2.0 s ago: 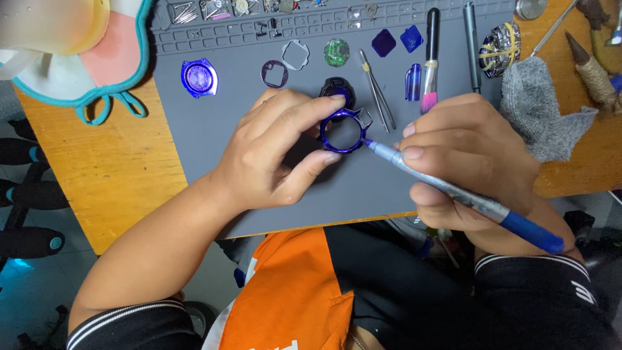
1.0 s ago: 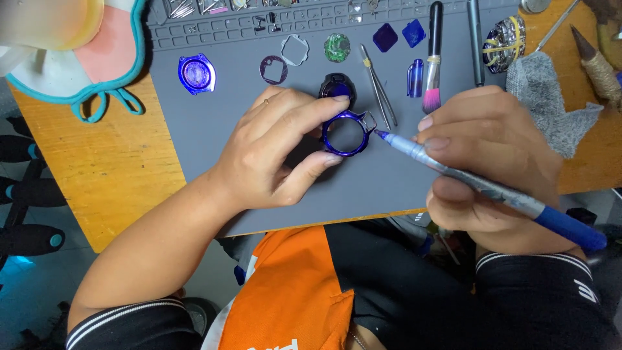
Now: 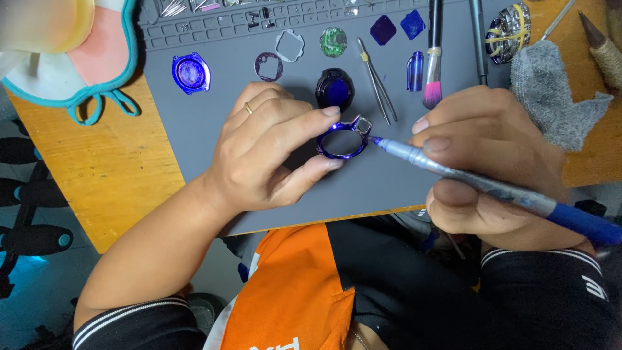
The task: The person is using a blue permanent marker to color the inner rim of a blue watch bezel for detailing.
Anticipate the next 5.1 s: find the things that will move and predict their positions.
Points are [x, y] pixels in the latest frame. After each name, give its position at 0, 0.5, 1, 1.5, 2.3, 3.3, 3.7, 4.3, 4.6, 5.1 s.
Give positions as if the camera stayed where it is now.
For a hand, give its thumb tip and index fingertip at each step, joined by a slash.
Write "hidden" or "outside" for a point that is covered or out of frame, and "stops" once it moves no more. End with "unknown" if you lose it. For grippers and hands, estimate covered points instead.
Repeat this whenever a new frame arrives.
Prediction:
blue watch bezel: [343, 140] [342, 138] [340, 138] [343, 157] [341, 150] [342, 151] [345, 153] [348, 155] stops
blue permanent marker: [498, 190] [492, 182] [476, 198] [498, 208] [499, 201] [498, 200] [498, 205] [505, 198] stops
left hand: [338, 157]/[329, 114] [338, 156]/[329, 114] [334, 156]/[328, 111] [329, 174]/[341, 121] [328, 168]/[336, 116] [328, 166]/[338, 116] [329, 167]/[340, 120] [334, 164]/[342, 126] stops
right hand: [449, 183]/[455, 177] [437, 172]/[433, 139] [430, 190]/[424, 153] [461, 211]/[446, 173] [457, 195]/[449, 168] [457, 192]/[445, 161] [455, 200]/[445, 167] [463, 189]/[449, 161] [447, 186]/[454, 176] [455, 180]/[452, 184]

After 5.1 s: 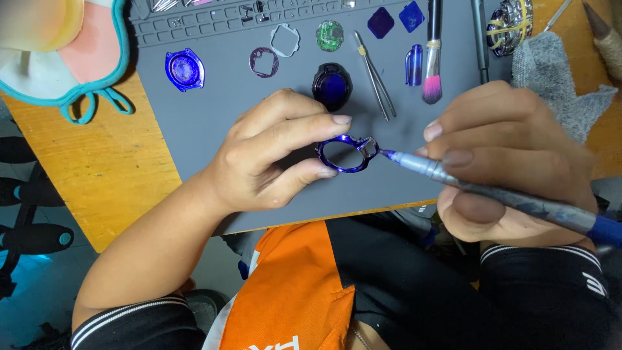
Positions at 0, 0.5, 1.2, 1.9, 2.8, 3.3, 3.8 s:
blue permanent marker: [508, 196] [509, 185] [504, 189] [507, 194] [508, 186] [510, 180] [505, 183]
right hand: [453, 179]/[451, 183] [454, 175]/[449, 157] [455, 184]/[446, 159] [458, 183]/[459, 187] [453, 184]/[460, 194] [462, 177]/[467, 188] [450, 177]/[456, 192]

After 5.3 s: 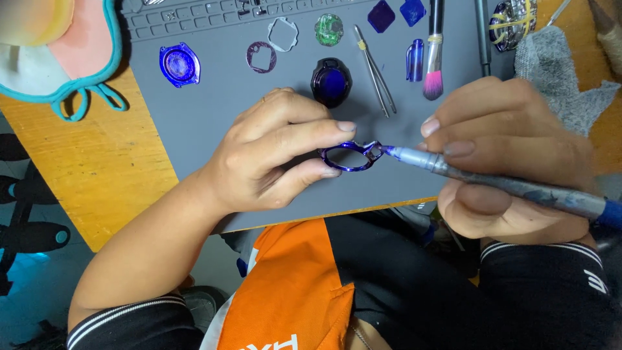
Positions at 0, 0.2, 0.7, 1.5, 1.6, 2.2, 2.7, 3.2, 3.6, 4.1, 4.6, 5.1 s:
blue permanent marker: [511, 185] [512, 181] [508, 181] [506, 190] [503, 194] [496, 197] [495, 197] [491, 196] [481, 203] [480, 207] [478, 205] [484, 198]
left hand: [334, 164]/[345, 129] [333, 164]/[345, 128] [330, 162]/[344, 131] [329, 151]/[346, 129] [331, 151]/[346, 127] [332, 153]/[344, 123] [335, 156]/[340, 120] [342, 167]/[337, 118] stops
right hand: [454, 175]/[467, 192] [460, 177]/[454, 163] [458, 172]/[452, 156] [450, 176]/[450, 162] [450, 185]/[445, 173] [448, 188]/[437, 159] [441, 192]/[432, 156] [437, 194]/[430, 155] [415, 197]/[418, 154] [415, 198]/[415, 155] [415, 201]/[417, 157] [427, 196]/[429, 159]

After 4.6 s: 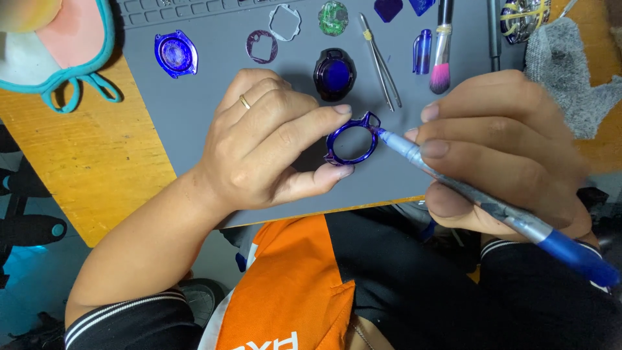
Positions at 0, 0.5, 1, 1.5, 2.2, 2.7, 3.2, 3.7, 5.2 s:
blue watch bezel: [352, 142] [350, 141] [353, 145] [359, 153] [361, 151] [366, 157] [371, 147] [369, 142] [367, 148]
blue permanent marker: [497, 205] [503, 197] [508, 198] [513, 208] [517, 203] [526, 196] [516, 203] stops
left hand: [351, 165]/[342, 112] [349, 163]/[342, 112] [343, 163]/[343, 115] [343, 161]/[353, 127] [345, 164]/[352, 124] [348, 161]/[362, 134] [346, 134]/[369, 127] [349, 137]/[365, 122] [349, 154]/[362, 124]
right hand: [427, 199]/[430, 152] [440, 194]/[443, 155] [455, 197]/[445, 156] [472, 216]/[453, 169] [467, 208]/[458, 167] [477, 198]/[459, 166] [442, 196]/[445, 149] [443, 193]/[442, 148] [455, 205]/[449, 158]

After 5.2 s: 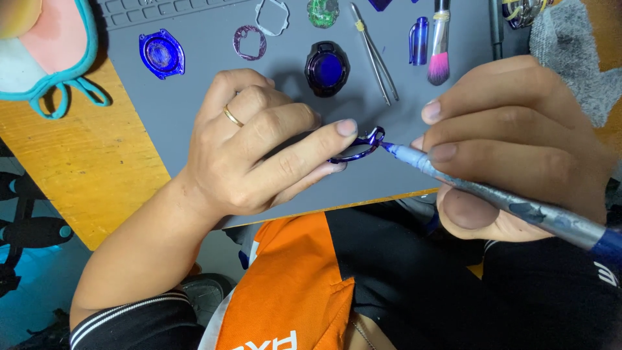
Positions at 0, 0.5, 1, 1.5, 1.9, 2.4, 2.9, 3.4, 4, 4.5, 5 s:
blue watch bezel: [355, 148] [354, 148] [351, 148] [337, 148] [344, 166] [337, 156] [297, 150] [297, 150] [300, 152] [304, 149] [287, 134]
blue permanent marker: [513, 203] [513, 203] [508, 204] [437, 139] [436, 171] [419, 158] [427, 201] [399, 205] [401, 204] [421, 210] [435, 204]
left hand: [336, 155]/[348, 123] [334, 159]/[348, 121] [332, 158]/[346, 118] [309, 172]/[343, 103] [318, 186]/[357, 135] [341, 191]/[342, 132] [316, 187]/[292, 111] [317, 187]/[292, 114] [317, 188]/[296, 115] [307, 182]/[311, 115] [254, 153]/[326, 112]
right hand: [448, 208]/[442, 157] [452, 211]/[443, 158] [444, 218]/[441, 157] [365, 161]/[394, 151] [378, 169]/[396, 179] [374, 168]/[382, 166] [393, 205]/[392, 171] [370, 206]/[365, 182] [372, 205]/[370, 179] [383, 210]/[376, 182] [395, 211]/[393, 172]

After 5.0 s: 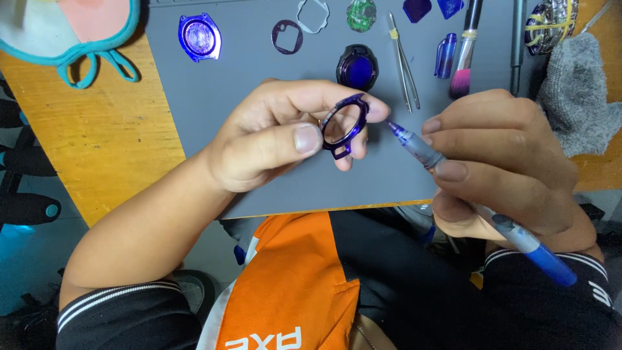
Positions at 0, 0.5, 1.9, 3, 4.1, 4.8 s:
blue watch bezel: [344, 124] [325, 109] [359, 108] [356, 106] [360, 111] [364, 113]
blue permanent marker: [480, 202] [488, 195] [472, 181] [487, 182] [506, 187] [467, 117]
left hand: [318, 137]/[378, 108] [291, 113]/[366, 94] [366, 135]/[357, 78] [368, 131]/[353, 73] [371, 134]/[360, 76] [366, 143]/[365, 83]
right hand: [438, 207]/[440, 170] [444, 199]/[452, 160] [426, 171]/[430, 137] [441, 167]/[432, 137] [449, 185]/[436, 143] [391, 149]/[431, 130]

